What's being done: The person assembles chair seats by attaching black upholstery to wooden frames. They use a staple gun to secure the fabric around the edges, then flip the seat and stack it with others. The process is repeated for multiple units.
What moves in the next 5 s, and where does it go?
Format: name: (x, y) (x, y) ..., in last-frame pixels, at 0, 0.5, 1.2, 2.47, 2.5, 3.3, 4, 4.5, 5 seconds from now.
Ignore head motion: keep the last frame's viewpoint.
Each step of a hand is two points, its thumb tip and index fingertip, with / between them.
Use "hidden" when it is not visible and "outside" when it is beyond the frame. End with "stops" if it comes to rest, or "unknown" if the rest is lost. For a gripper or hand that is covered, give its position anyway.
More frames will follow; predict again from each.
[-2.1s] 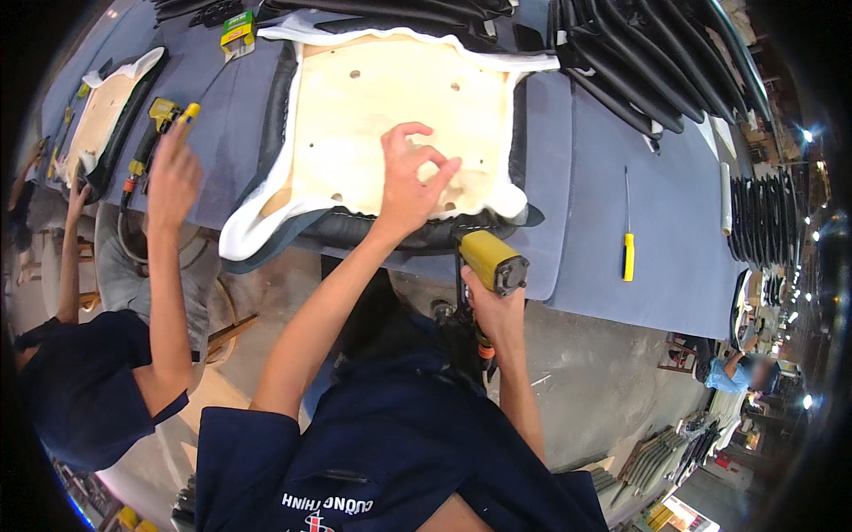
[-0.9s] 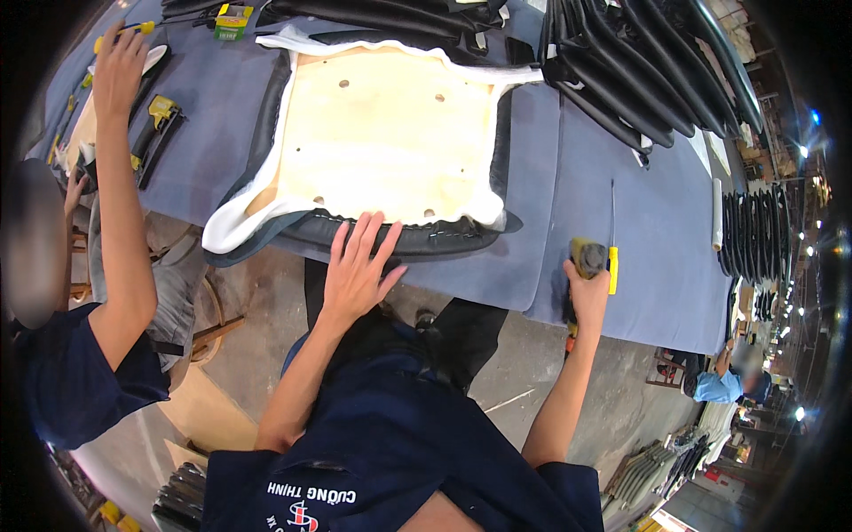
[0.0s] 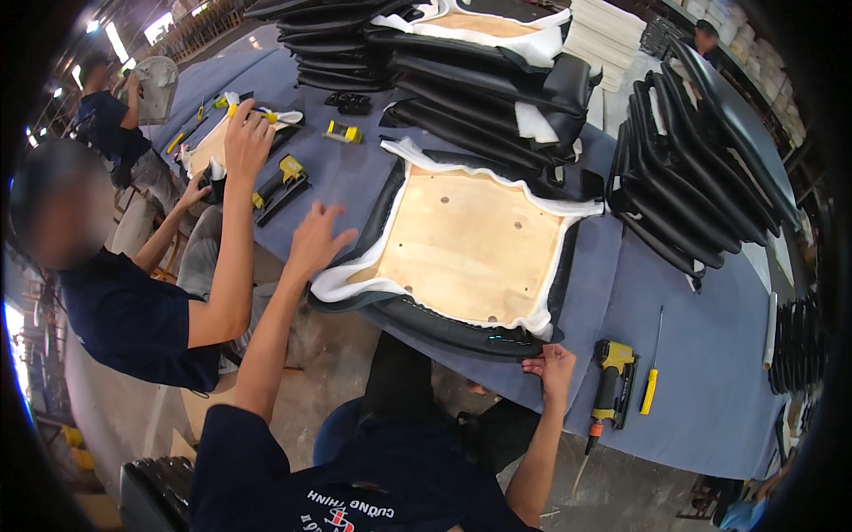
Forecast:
wooden chair seat with black upholstery: (469, 250) (464, 281) (471, 276) (485, 260) (484, 258) (484, 260) (476, 260) (475, 263) (455, 250)
yellow pneumatic staple gun: (611, 378) (611, 378) (611, 378) (611, 378) (611, 378) (613, 370) (552, 405) (535, 393) (525, 417)
left hand: (355, 238)/(341, 232) (378, 361)/(351, 369) (424, 384)/(450, 340) (532, 363)/(513, 358) (534, 362)/(516, 355) (528, 350)/(518, 345) (528, 349)/(521, 336) (512, 335)/(500, 326) (479, 357)/(470, 320)
right hand: (545, 340)/(540, 351) (580, 338)/(578, 337) (522, 405)/(534, 388) (543, 340)/(517, 315) (542, 341)/(517, 317) (602, 379)/(621, 370) (533, 405)/(543, 400) (524, 399)/(545, 400) (517, 428)/(536, 415)

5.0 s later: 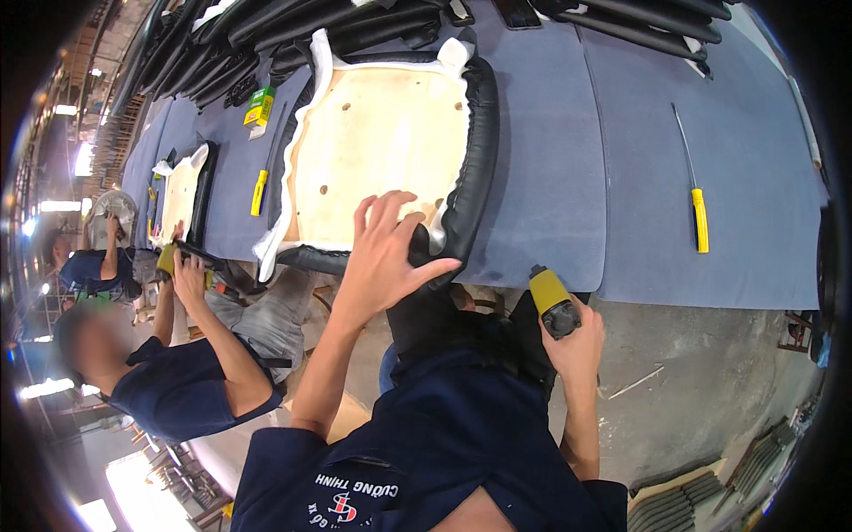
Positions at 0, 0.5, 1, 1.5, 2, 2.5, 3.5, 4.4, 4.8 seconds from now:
wooden chair seat with black upholstery: (377, 153) (381, 159) (302, 178) (304, 186) (288, 187) (291, 180) (307, 164) (406, 164) (406, 164)
yellow pneumatic staple gun: (554, 302) (553, 309) (570, 295) (570, 289) (513, 216) (504, 209) (500, 224) (623, 202) (623, 202)
yellow-handled screwdriver: (698, 194) (698, 194) (698, 194) (698, 194) (698, 194) (698, 194) (698, 194) (693, 192) (598, 199)
left hand: (447, 259)/(416, 222) (449, 244)/(431, 250) (458, 235)/(440, 231) (459, 241)/(431, 242) (446, 230)/(429, 243) (444, 222)/(426, 234) (443, 212)/(423, 226) (464, 223)/(446, 218) (441, 222)/(421, 181)
right hand: (547, 320)/(565, 296) (545, 324)/(562, 299) (550, 306)/(579, 296) (546, 299)/(575, 291) (489, 237)/(507, 211) (488, 236)/(509, 208) (488, 252)/(512, 225) (682, 215)/(695, 212) (591, 220)/(584, 235)

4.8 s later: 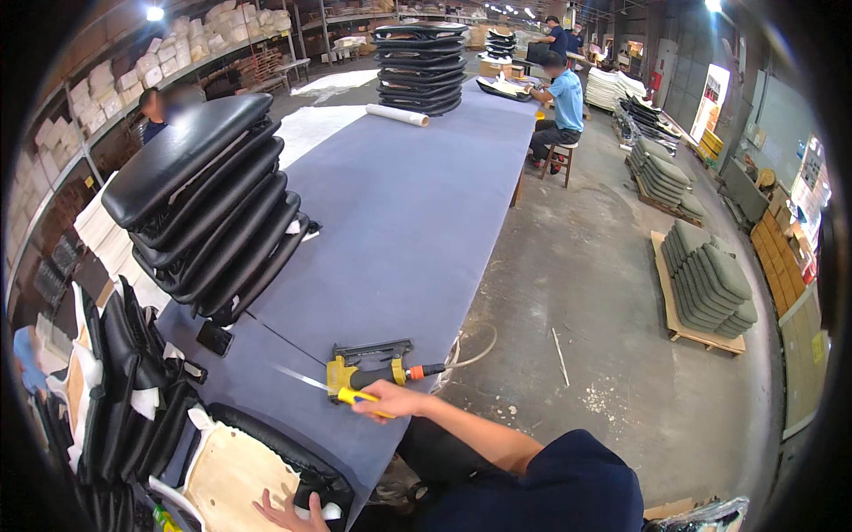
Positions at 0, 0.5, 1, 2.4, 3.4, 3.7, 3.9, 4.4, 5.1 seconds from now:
wooden chair seat with black upholstery: (242, 481) (242, 481) (242, 481) (265, 503) (252, 495) (255, 497) (239, 492) (237, 477) (243, 504)
yellow-handled screwdriver: (341, 392) (331, 411) (387, 473) (293, 457) (390, 439) (405, 450) (400, 451) (410, 463) (405, 461)
left hand: (315, 494)/(281, 488) (306, 493)/(283, 489) (307, 499)/(287, 496) outside outside outside (207, 531)/outside (315, 494)/(298, 498) (319, 487)/(309, 491)
right hand: (354, 403)/(366, 409) (353, 424)/(354, 409) (413, 482)/(406, 464) (330, 440)/(314, 436) (413, 438)/(393, 431) (422, 450)/(402, 443) (417, 454)/(398, 446) (423, 468)/(407, 462) (416, 456)/(419, 443)

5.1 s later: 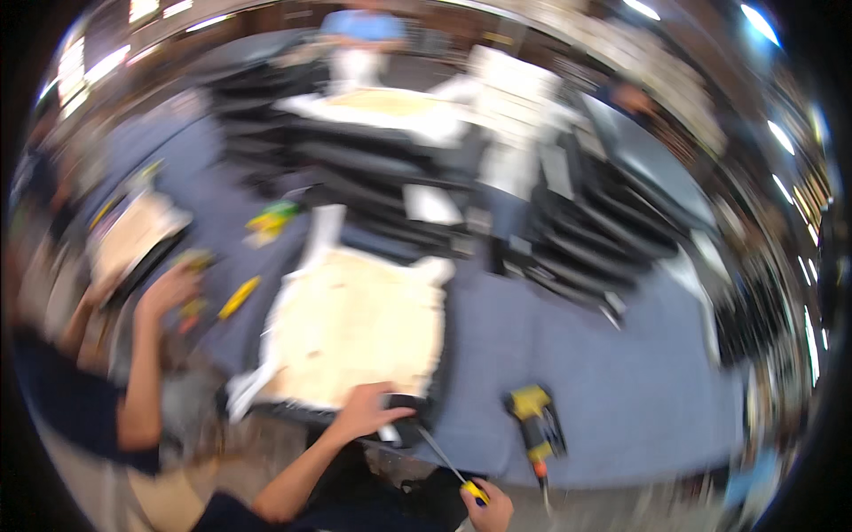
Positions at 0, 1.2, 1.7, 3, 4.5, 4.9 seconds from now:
wooden chair seat with black upholstery: (357, 330) (355, 340) (355, 340) (357, 337) (357, 361) (352, 354)
yellow pneumatic staple gun: (535, 422) (535, 422) (535, 422) (534, 413) (442, 497) (425, 478)
yellow-handled screwdriver: (465, 484) (449, 484) (472, 491) (478, 374) stops
left hand: (412, 412)/(399, 399) (365, 495)/(366, 489) (373, 452)/(372, 442) (427, 423)/(401, 409) (409, 449)/(388, 437) (412, 446)/(392, 436)
right hand: (467, 490)/(473, 486) (450, 488)/(461, 479) (478, 493)/(479, 490) (525, 420)/(548, 405) (441, 502)/(449, 470) (436, 490)/(445, 467)

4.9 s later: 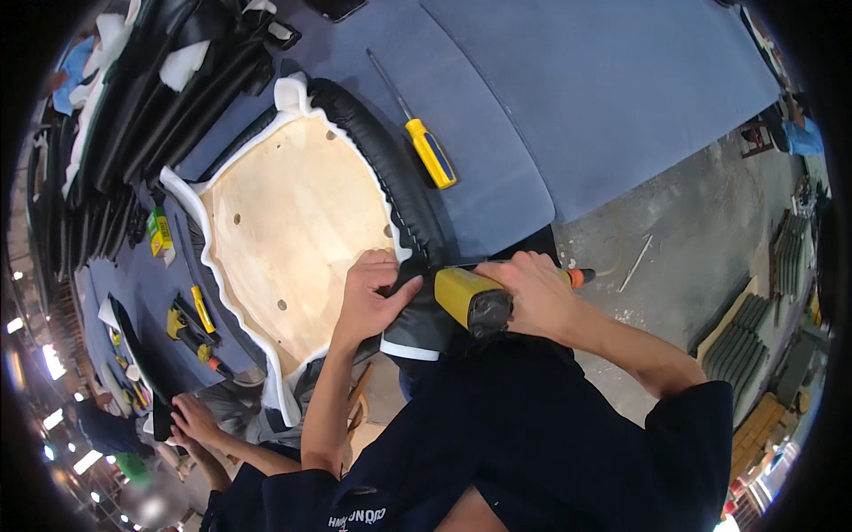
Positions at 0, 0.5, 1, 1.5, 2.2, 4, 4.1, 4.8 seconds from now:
wooden chair seat with black upholstery: (296, 237) (298, 234) (303, 220) (292, 221) (290, 234) (300, 226) (300, 224) (281, 229)
yellow pneumatic staple gun: (474, 298) (512, 320) (504, 324) (476, 302) (529, 326) (485, 304) (485, 303) (505, 298)
left hand: (423, 282)/(393, 292) (428, 293)/(394, 300) (421, 288)/(385, 283) (423, 276)/(397, 274) (443, 314)/(409, 286) (414, 258)/(392, 243) (415, 258)/(393, 243) (446, 291)/(392, 261)
right hand: (494, 308)/(483, 271) (514, 333)/(507, 291) (503, 339)/(496, 287) (487, 315)/(487, 275) (527, 335)/(526, 304) (478, 318)/(483, 278) (478, 317)/(483, 278) (508, 314)/(505, 282)

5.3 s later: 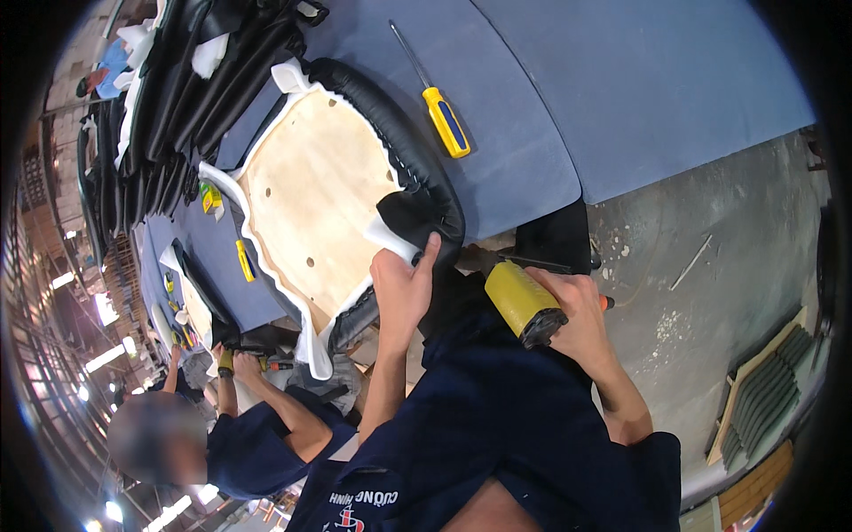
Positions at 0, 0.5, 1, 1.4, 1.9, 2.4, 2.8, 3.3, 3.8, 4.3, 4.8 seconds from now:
wooden chair seat with black upholstery: (319, 199) (311, 197) (321, 192) (308, 200) (316, 201) (312, 193) (314, 195) (303, 202) (316, 220) (320, 219) (314, 226)
yellow pneumatic staple gun: (523, 299) (504, 291) (494, 280) (503, 283) (526, 294) (506, 295) (493, 290) (490, 259) (527, 260) (510, 243) (503, 257)
left hand: (439, 237)/(424, 235) (429, 231)/(416, 182) (434, 235)/(433, 193) (427, 255)/(398, 211) (435, 249)/(425, 253) (432, 238)/(431, 219) (433, 244)/(434, 221) (428, 231)/(417, 210) (431, 239)/(411, 222) (432, 237)/(421, 222) (420, 227)/(403, 225)
right hand: (522, 313)/(526, 274) (502, 299)/(506, 255) (486, 299)/(496, 258) (503, 299)/(506, 259) (519, 301)/(526, 265) (497, 304)/(506, 263) (482, 299)/(490, 261) (492, 289)/(503, 250) (504, 287)/(528, 253) (491, 274)/(519, 243) (476, 275)/(490, 254)

